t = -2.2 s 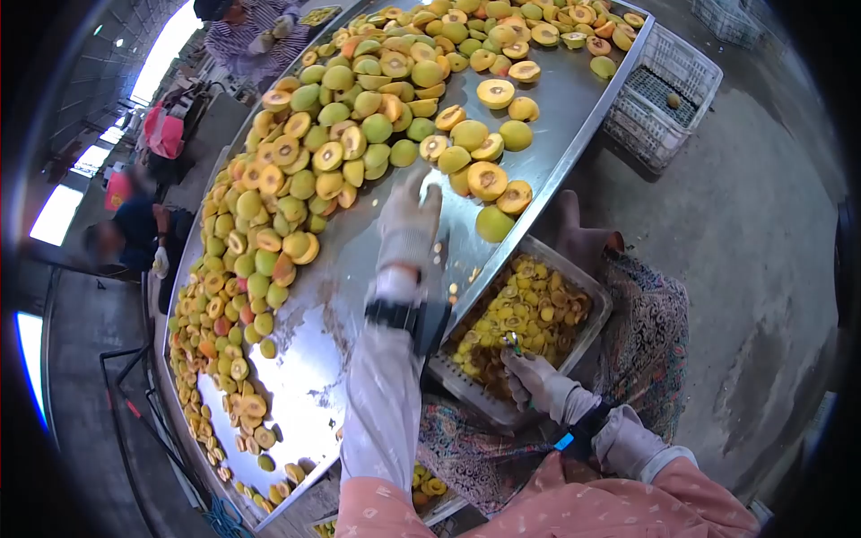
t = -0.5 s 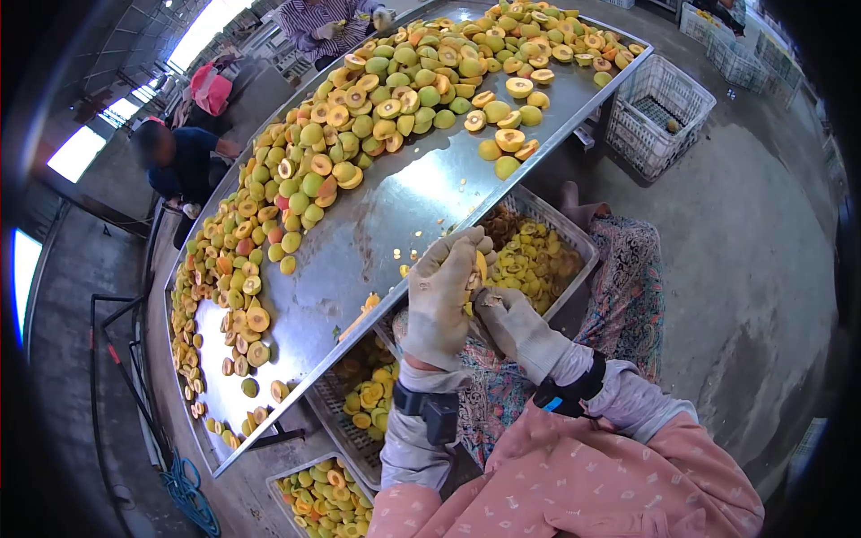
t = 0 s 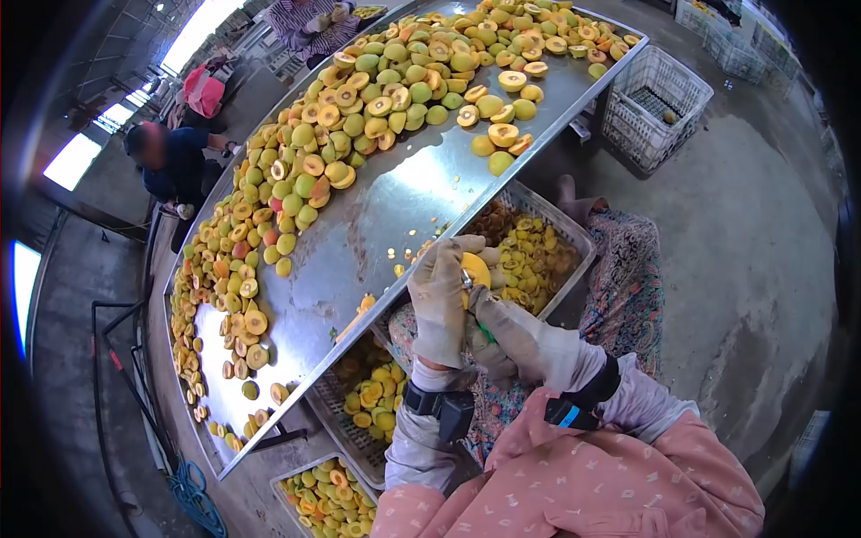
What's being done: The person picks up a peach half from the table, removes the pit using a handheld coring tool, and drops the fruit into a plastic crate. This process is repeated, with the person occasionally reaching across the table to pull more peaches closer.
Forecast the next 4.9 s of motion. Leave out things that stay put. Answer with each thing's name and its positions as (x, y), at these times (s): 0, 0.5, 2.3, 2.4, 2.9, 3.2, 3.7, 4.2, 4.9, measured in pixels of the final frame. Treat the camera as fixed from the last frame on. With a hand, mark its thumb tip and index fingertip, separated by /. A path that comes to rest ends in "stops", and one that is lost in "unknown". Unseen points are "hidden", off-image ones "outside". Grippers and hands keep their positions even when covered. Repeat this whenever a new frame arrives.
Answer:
green-handled metal coring tool: (476, 309) (476, 311) (502, 250) (499, 249) (488, 271) (484, 276) (478, 281) (502, 283) (506, 277)
peach half: hidden hidden (454, 180) (468, 193) (482, 244) (482, 251) (475, 267) (502, 254) (364, 333)
left hand: (447, 244)/(477, 244) (445, 246)/(485, 246) (452, 183)/(457, 168) (456, 191)/(469, 176) (449, 227)/(477, 217) (452, 233)/(471, 224) (451, 243)/(472, 243) (483, 223)/(504, 238) (345, 314)/(344, 311)
right hand: (479, 292)/(478, 340) (482, 285)/(493, 336) (496, 257)/(493, 269) (493, 256)/(489, 267) (489, 276)/(489, 288) (484, 277)/(471, 297) (489, 281)/(474, 311) (503, 264)/(516, 308) (505, 257)/(508, 295)

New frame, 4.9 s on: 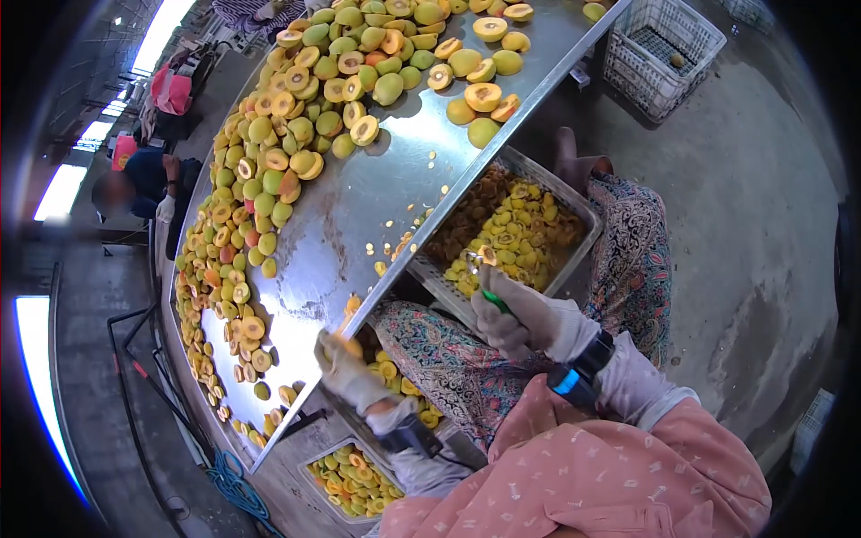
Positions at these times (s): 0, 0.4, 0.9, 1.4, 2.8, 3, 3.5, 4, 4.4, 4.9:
green-handled metal coring tool: (490, 292) (587, 225) (572, 248) (576, 262) hidden hidden hidden (548, 201) (510, 40) outside
white plastic crate of peach pits and scraps: (511, 238) (505, 236) (520, 243) (505, 245) (489, 233) stops
heap of yellow-green peach halves: (339, 67) (339, 67) (339, 67) (339, 67) (339, 67) (339, 67) (339, 67) (339, 67) (339, 67) (335, 85)
left hand: (325, 332)/(326, 326) (549, 252)/(553, 233) (495, 214)/(496, 197) (548, 314)/(536, 293) (557, 342)/(550, 347) (558, 342)/(552, 349) (568, 309)/(568, 318) (382, 235)/(380, 224) (264, 172)/(249, 180) (269, 131)/(263, 128)
right hand: (488, 266)/(492, 316) (587, 207)/(578, 236) (557, 241)/(558, 256) (561, 247)/(564, 256) (555, 294)/(559, 291) (552, 306)/(554, 303) (554, 315)/(557, 314) (531, 207)/(533, 204) (496, 51)/(510, 48) (402, 6)/(415, 1)

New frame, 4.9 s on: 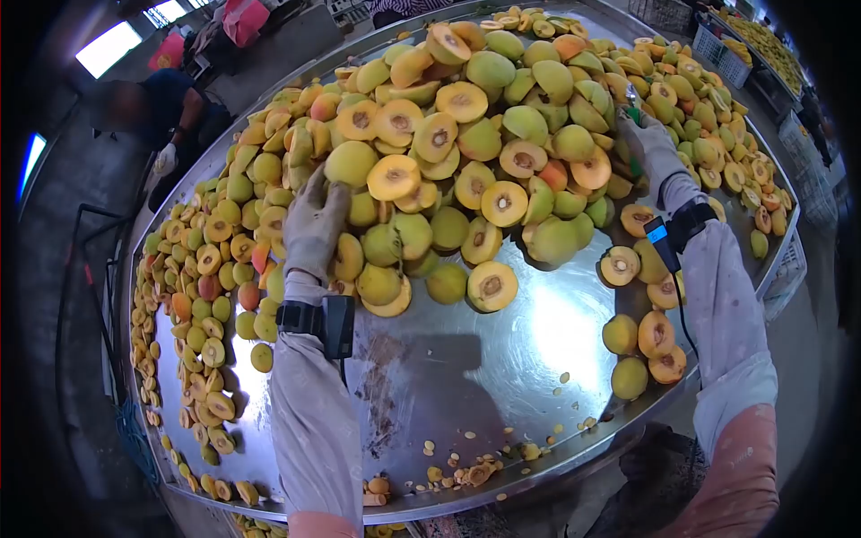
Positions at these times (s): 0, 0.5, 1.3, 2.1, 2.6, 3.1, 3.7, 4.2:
green-handled metal coring tool: (632, 112) (581, 198) (613, 527) outside outside outside outside outside
heap of yellow-green peach halves: (474, 168) (512, 283) (534, 375) (512, 398) stops
left hand: (337, 182)/(328, 161) (481, 277)/(453, 241) (492, 486)/(498, 451) outside outside outside outside outside
right hand: (617, 114)/(624, 112) (571, 214)/(581, 199) outside/(600, 525) outside outside outside outside outside

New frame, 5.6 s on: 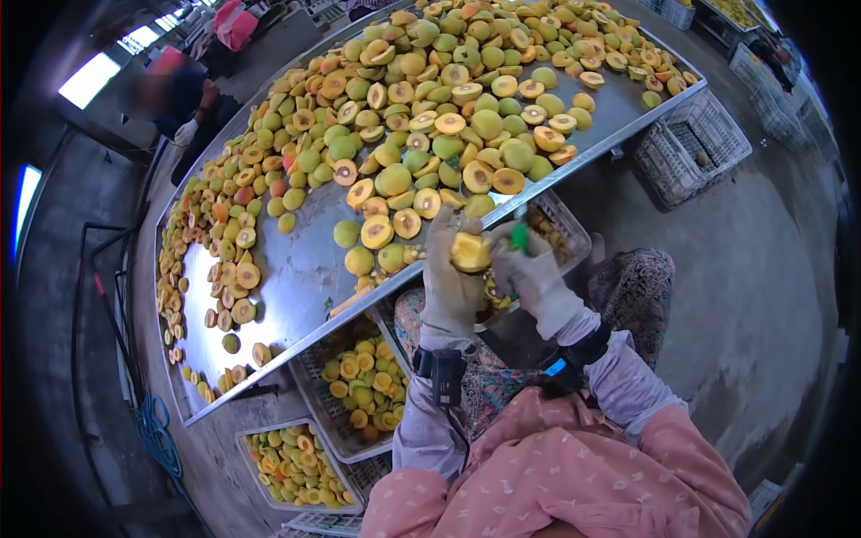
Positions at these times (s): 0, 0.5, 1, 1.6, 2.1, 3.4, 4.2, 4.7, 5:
green-handled metal coring tool: (519, 234) (479, 261) (495, 281) (557, 281) (500, 266) (474, 314) (482, 300) (477, 297) (477, 292)
peach half: (470, 252) (424, 281) hidden hidden hidden hidden hidden hidden hidden
peach half: (377, 231) (377, 231) (377, 231) (389, 224) (467, 264) (461, 293) (473, 279) (464, 273) (468, 269)
left hand: (459, 234)/(455, 215) (411, 265)/(415, 243) (343, 359)/(335, 347) (394, 228)/(373, 213) (469, 273)/(442, 234) (435, 271)/(452, 261) (449, 254)/(467, 241) (435, 250)/(457, 236) (438, 243)/(461, 231)
right hand: (494, 245)/(493, 236) (455, 279)/(459, 263) (479, 293)/(483, 291) (539, 287)/(542, 288) (490, 258)/(483, 264) (461, 325)/(462, 338) (474, 311)/(479, 329) (465, 309)/(470, 330) (468, 302)/(477, 322)

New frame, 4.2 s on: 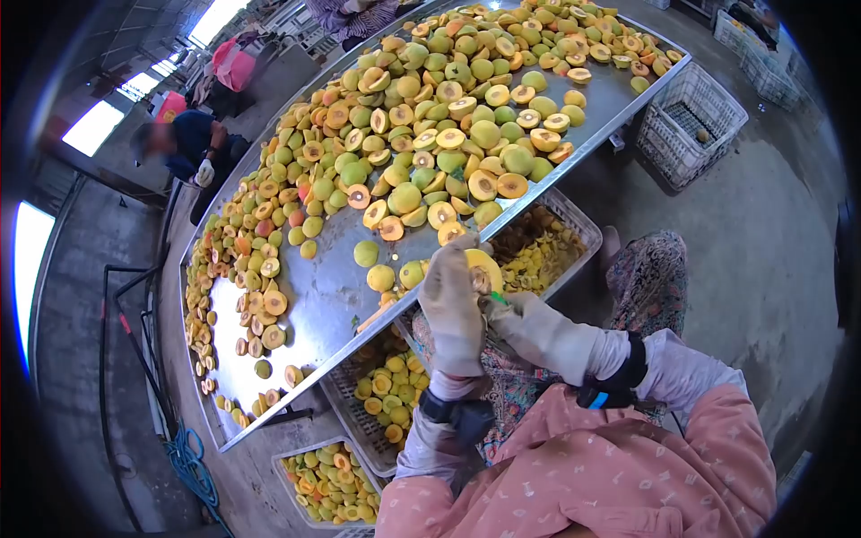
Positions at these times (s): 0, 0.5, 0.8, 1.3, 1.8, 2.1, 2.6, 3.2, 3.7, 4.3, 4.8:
green-handled metal coring tool: (494, 296) (487, 293) (487, 288) (486, 278) (495, 280) (507, 287) (510, 277) (519, 265) (535, 289) (498, 276) (497, 286)
peach half: (480, 274) (474, 270) (477, 265) (479, 248) (489, 253) (503, 253) (504, 246) hidden hidden hidden hidden
peach half: (366, 253) (366, 253) (366, 253) (366, 253) (366, 253) (366, 253) (366, 253) (366, 253) (367, 247) (474, 261) (480, 266)
left hand: (455, 254)/(471, 241) (442, 252)/(463, 238) (443, 244)/(465, 233) (447, 230)/(465, 220) (450, 221)/(494, 219) (478, 225)/(502, 222) (482, 219)/(507, 218) (339, 349)/(322, 352) (376, 248)/(354, 239) (438, 245)/(470, 227) (450, 253)/(475, 239)
right hand: (486, 306)/(494, 325) (477, 304)/(485, 325) (479, 297)/(491, 317) (479, 286)/(489, 321) (494, 272)/(510, 321) (499, 271)/(519, 316) (513, 260)/(531, 300) (518, 271)/(529, 264) (531, 295)/(542, 285) (495, 297)/(497, 280) (496, 304)/(496, 293)

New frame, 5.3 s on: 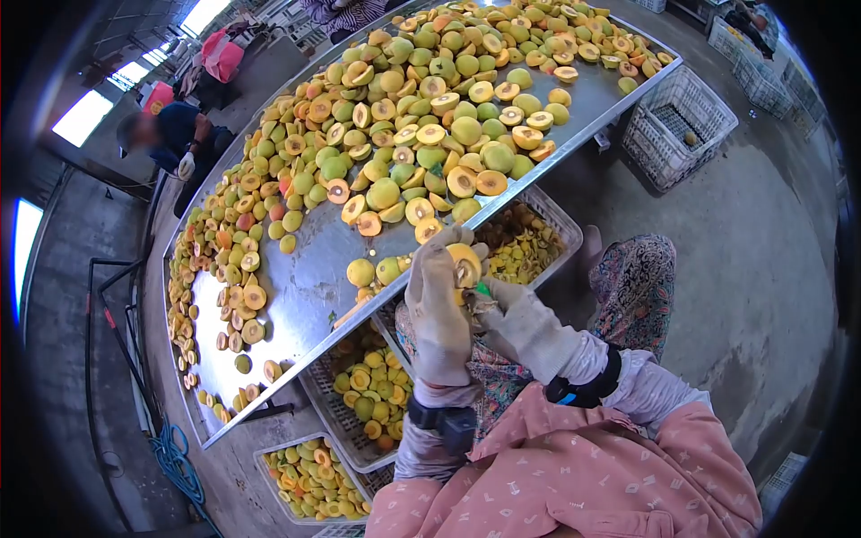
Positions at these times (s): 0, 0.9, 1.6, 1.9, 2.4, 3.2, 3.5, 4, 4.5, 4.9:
green-handled metal coring tool: (479, 286) (486, 282) (474, 286) (484, 300) (486, 298) (510, 293) (512, 307) (487, 265) (473, 268) (466, 267)
peach half: (463, 265) (462, 269) (471, 260) (478, 255) (410, 291) hidden hidden hidden hidden hidden
peach half: (429, 231) (429, 231) (429, 231) (429, 231) (429, 231) (435, 232) (426, 232) (453, 240) (451, 246) (459, 245)
white plastic crate of peach pits and scraps: (518, 246) (518, 246) (518, 246) (518, 246) (518, 246) (506, 257) (506, 265) (503, 234) stops
left hand: (424, 251)/(449, 232) (426, 241)/(468, 232) (443, 235)/(472, 234) (452, 227)/(485, 234) (429, 280)/(415, 273) (435, 231)/(416, 221) (422, 229)/(416, 225) (438, 231)/(453, 217) (435, 233)/(452, 229) (446, 228)/(469, 233)
right hand: (470, 302)/(475, 299) (479, 296)/(489, 287) (472, 290)/(465, 312) (481, 279)/(496, 322) (488, 273)/(493, 316) (511, 298)/(520, 297) (512, 310)/(522, 307) (483, 277)/(487, 274) (469, 287)/(474, 271) (468, 271)/(469, 299)

